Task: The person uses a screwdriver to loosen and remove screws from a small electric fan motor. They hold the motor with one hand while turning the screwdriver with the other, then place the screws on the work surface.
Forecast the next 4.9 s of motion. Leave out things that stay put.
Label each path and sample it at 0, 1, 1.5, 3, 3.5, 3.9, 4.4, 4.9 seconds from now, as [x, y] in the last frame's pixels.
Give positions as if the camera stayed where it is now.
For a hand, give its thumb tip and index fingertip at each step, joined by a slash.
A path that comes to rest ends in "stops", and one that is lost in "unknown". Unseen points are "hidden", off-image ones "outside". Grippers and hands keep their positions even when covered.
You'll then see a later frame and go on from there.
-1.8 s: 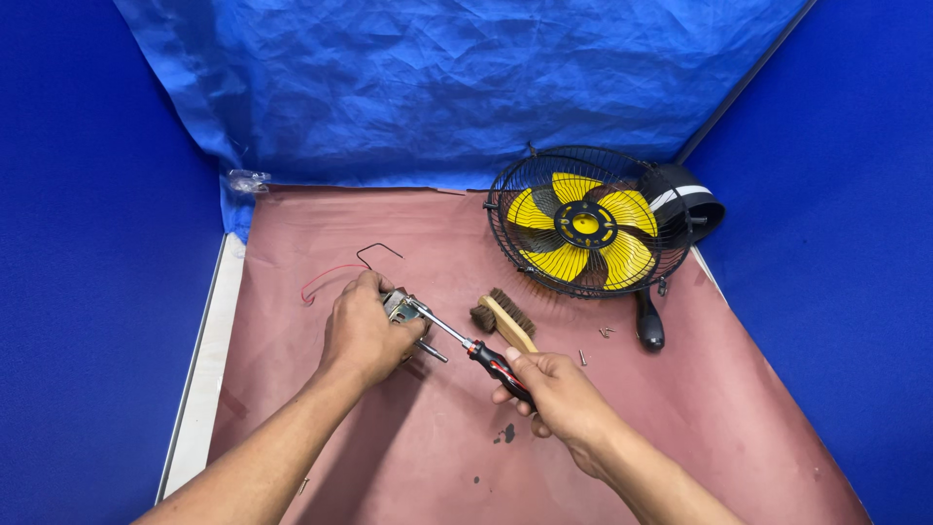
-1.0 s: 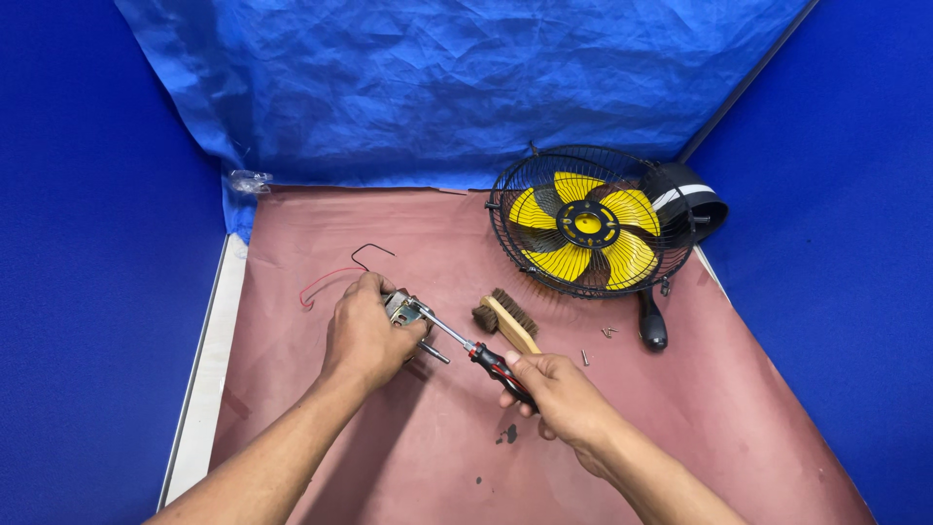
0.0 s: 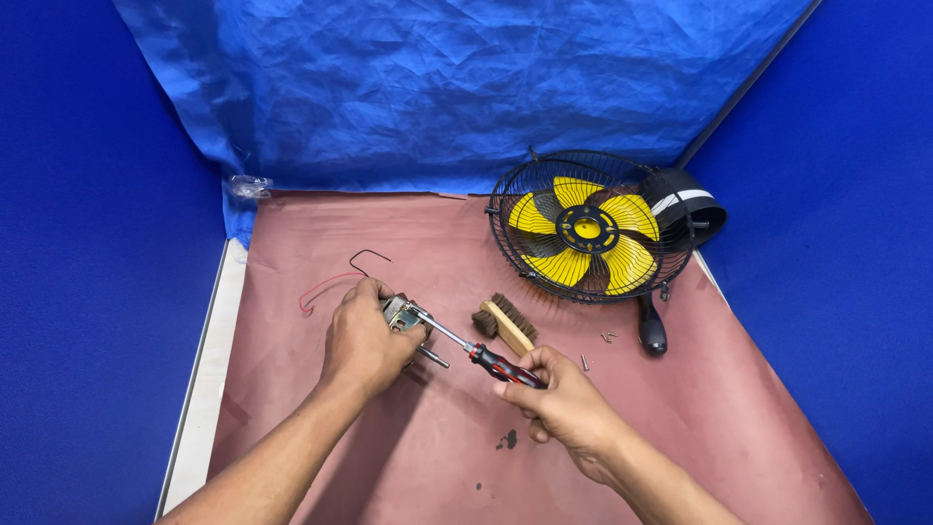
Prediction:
right hand: [493, 381]/[510, 375] [511, 372]/[512, 391] [514, 358]/[511, 386] [509, 372]/[511, 387] [513, 367]/[510, 396] [508, 380]/[516, 384] [516, 369]/[512, 392] [516, 367]/[511, 383]

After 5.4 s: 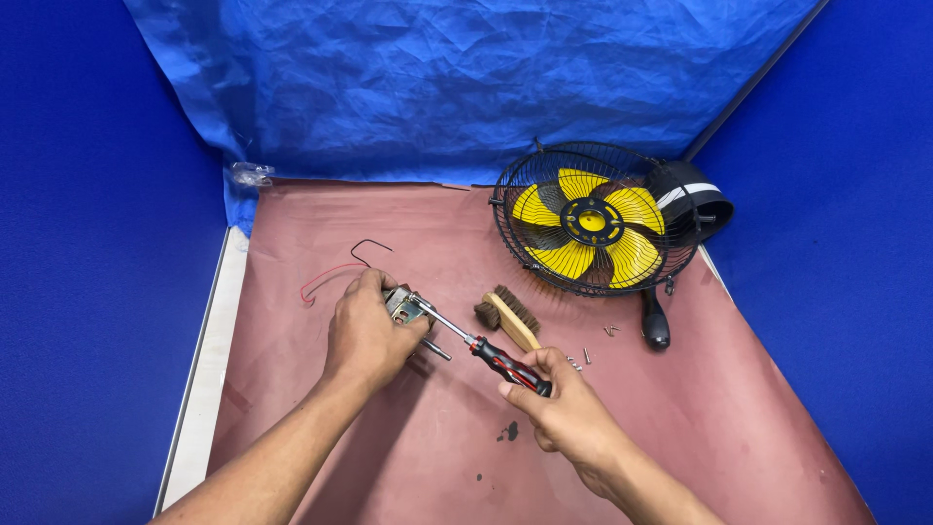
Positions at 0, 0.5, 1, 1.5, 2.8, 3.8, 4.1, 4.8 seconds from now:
right hand: [497, 383]/[512, 373] [496, 375]/[513, 377] [514, 376]/[516, 385] [524, 351]/[519, 389] [517, 366]/[516, 378] [501, 363]/[503, 372] [496, 392]/[508, 370] [492, 370]/[505, 369]

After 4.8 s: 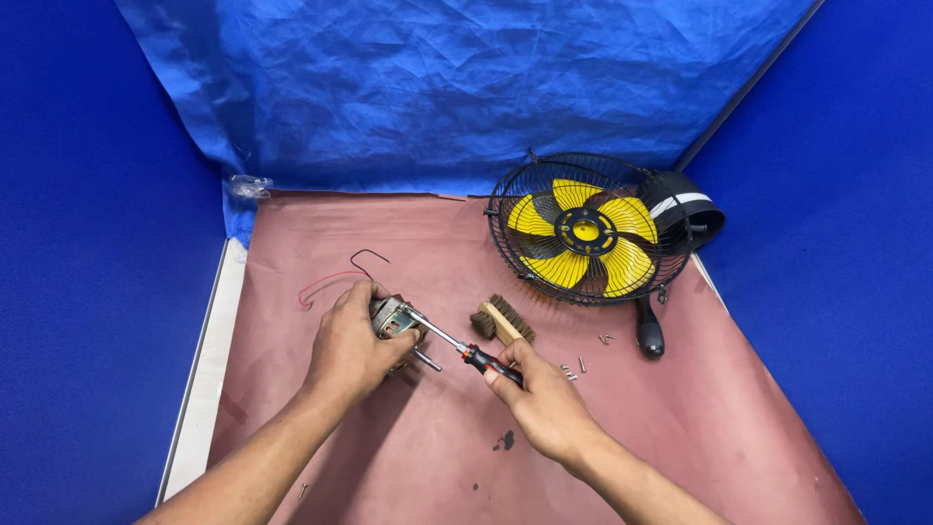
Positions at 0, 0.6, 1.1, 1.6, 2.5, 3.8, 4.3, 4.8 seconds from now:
small metal fan motor with wires: [392, 321] [392, 321] [390, 320] [390, 320] [413, 325] stops
red and black screwdriver: [471, 354] [472, 354] [472, 351] [470, 354] [523, 364] [537, 350] [559, 366] [515, 357]
wooden bristle brush: [509, 330] [509, 330] [509, 330] [509, 330] [509, 330] [499, 308] [486, 295] [472, 297]
left hand: [419, 337]/[385, 305] [417, 335]/[383, 302] [415, 333]/[379, 299] [414, 333]/[380, 303] [425, 351]/[406, 298] [422, 350]/[409, 300] [420, 351]/[404, 300] [417, 348]/[401, 296]
right hand: [489, 376]/[502, 375] [496, 396]/[511, 370] [488, 380]/[505, 367] [487, 375]/[492, 386] [539, 381]/[532, 372] [530, 371]/[539, 354] [553, 386]/[548, 367] [507, 375]/[503, 346]

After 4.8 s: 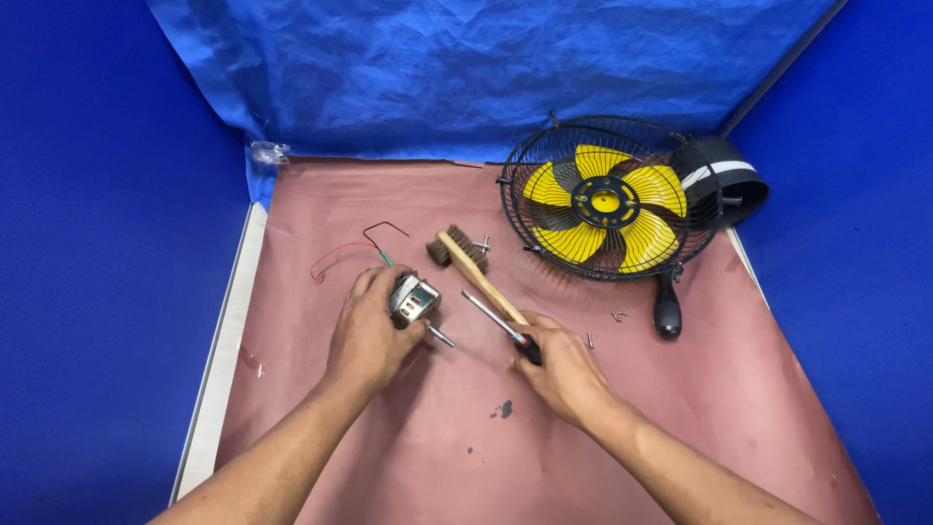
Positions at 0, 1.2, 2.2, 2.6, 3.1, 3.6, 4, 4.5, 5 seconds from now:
red and black screwdriver: [522, 341] [486, 261] [495, 261] [497, 330] [488, 318] [507, 321] [501, 299] [488, 301] [484, 288]
wooden bristle brush: [480, 279] [467, 260] [459, 258] [459, 258] [454, 254] [453, 239] stops
silver screw: hidden hidden hidden hidden [476, 330] [486, 343] [460, 314] [425, 294] [422, 301]
left hand: [421, 328]/[406, 275] [424, 335]/[412, 273] [433, 334]/[404, 273] [436, 347]/[386, 276] [422, 333]/[389, 297] [442, 313]/[386, 281] [445, 325]/[392, 261] [412, 298]/[409, 292] [413, 304]/[408, 300]
right hand: [512, 359]/[511, 329] [495, 276]/[484, 246] [491, 279]/[500, 266] [498, 347]/[501, 338] [476, 337]/[474, 331] [496, 341]/[491, 340] [476, 309]/[472, 307] [479, 319]/[474, 315] [455, 301]/[453, 301]

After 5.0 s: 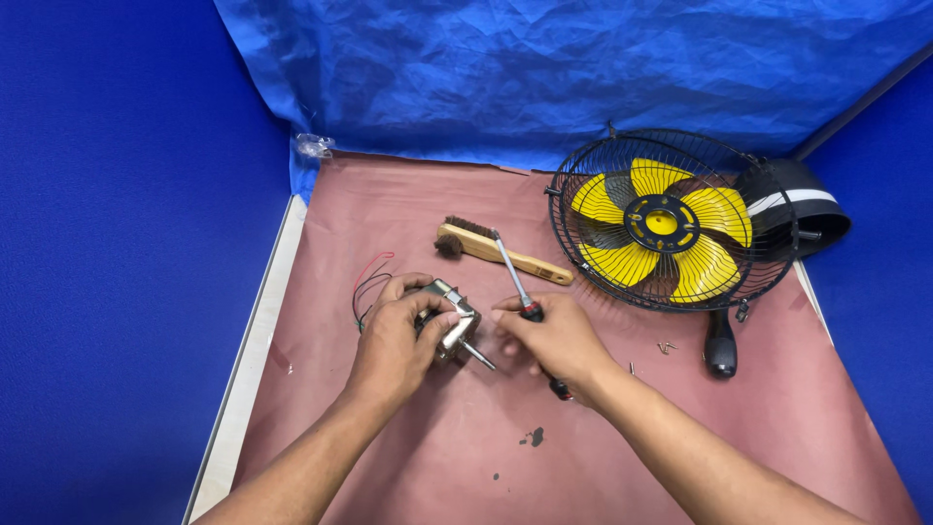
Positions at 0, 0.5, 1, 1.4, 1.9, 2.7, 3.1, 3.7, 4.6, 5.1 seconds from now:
small metal fan motor with wires: [449, 318] [446, 321] [453, 322] [468, 336] [470, 353] stops
red and black screwdriver: [528, 306] [502, 300] [511, 296] [530, 299] [534, 311] [533, 309] [536, 310] [541, 306] [511, 297] [507, 293]
silver screw: [464, 315] [465, 316] [467, 310] [483, 313] hidden hidden hidden hidden hidden hidden
left hand: [455, 318]/[449, 312] [455, 322]/[444, 306] [474, 343]/[440, 294] [492, 337]/[458, 300] [471, 326]/[471, 314] [475, 327]/[476, 317] [471, 323]/[473, 315] [465, 321]/[463, 313] [448, 309]/[447, 302] [458, 316]/[449, 324]
right hand: [498, 317]/[494, 316] [470, 313]/[469, 318] [478, 307]/[481, 315] [495, 308]/[492, 319] [490, 327]/[493, 328] [490, 326]/[493, 322] [504, 304]/[494, 318] [495, 332]/[503, 323] [509, 325]/[511, 322] [499, 325]/[500, 317]

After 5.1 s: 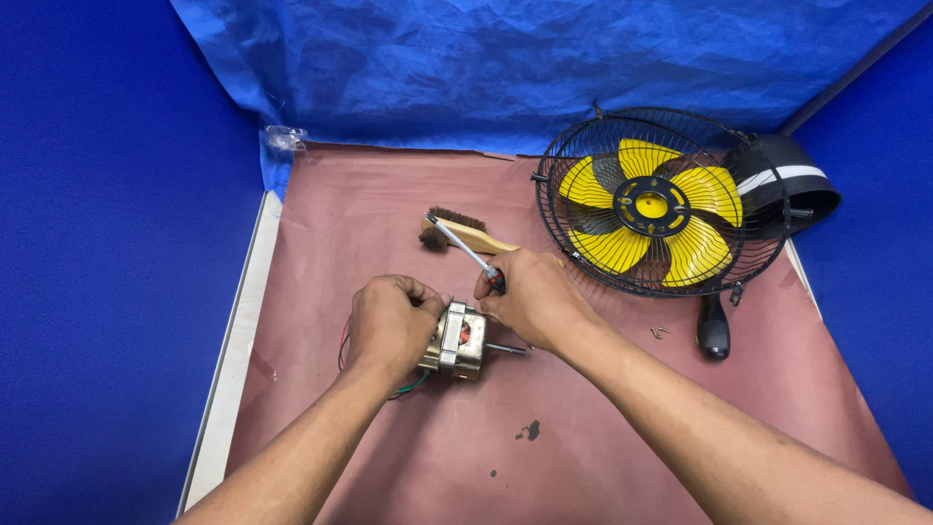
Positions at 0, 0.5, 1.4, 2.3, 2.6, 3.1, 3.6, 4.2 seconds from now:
small metal fan motor with wires: [455, 340] [456, 342] [459, 331] [454, 316] stops
red and black screwdriver: [493, 274] [491, 285] [510, 294] [538, 364] [537, 360] [538, 362] stops
left hand: [443, 300]/[435, 309] [439, 304]/[436, 306] [493, 351]/[442, 300] [472, 324]/[436, 289] [470, 332]/[442, 290] stops
right hand: [486, 308]/[487, 300] [482, 309]/[484, 295] [491, 311]/[492, 305] [537, 386]/[530, 357] [538, 385]/[531, 352] [538, 389]/[530, 353] [548, 364]/[543, 356] [538, 386]/[556, 366]

